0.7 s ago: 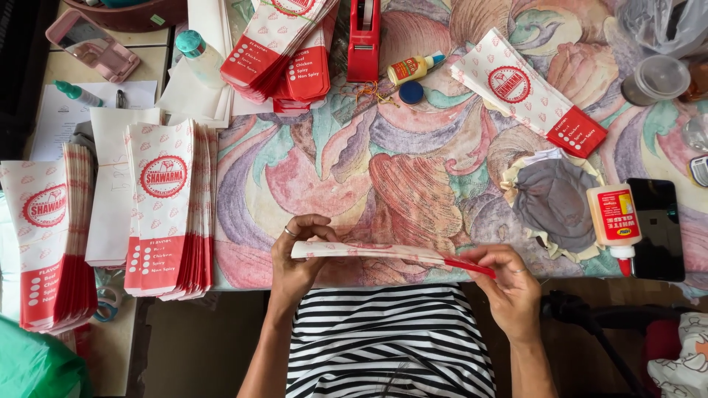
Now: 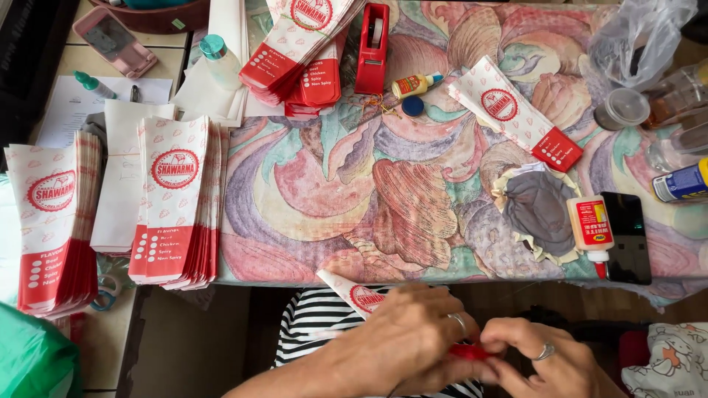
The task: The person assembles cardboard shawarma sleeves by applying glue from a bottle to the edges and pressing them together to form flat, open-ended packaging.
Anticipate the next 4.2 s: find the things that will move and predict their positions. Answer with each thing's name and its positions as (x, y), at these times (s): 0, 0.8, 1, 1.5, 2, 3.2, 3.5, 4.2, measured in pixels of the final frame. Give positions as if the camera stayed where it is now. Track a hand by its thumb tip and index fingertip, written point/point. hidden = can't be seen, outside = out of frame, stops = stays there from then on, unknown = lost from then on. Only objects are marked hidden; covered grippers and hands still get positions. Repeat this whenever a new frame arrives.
bunch of red and white shawarma sleeves: (398, 316) (434, 395) (444, 388) (424, 344) (461, 297) (393, 256) (398, 259) (533, 111)
left hand: (499, 378)/(469, 341) (461, 380)/(473, 378) (463, 353)/(465, 351) (447, 324)/(442, 327) (368, 309)/(380, 297) (344, 259)/(347, 239) (340, 258)/(351, 244) (214, 231)/(152, 203)
right hand: (491, 358)/(488, 340) (465, 392)/(502, 394) (468, 360)/(485, 368) (447, 347)/(446, 309) (547, 285)/(554, 273) (445, 270)/(454, 239) (461, 267)/(464, 254) (589, 142)/(601, 140)

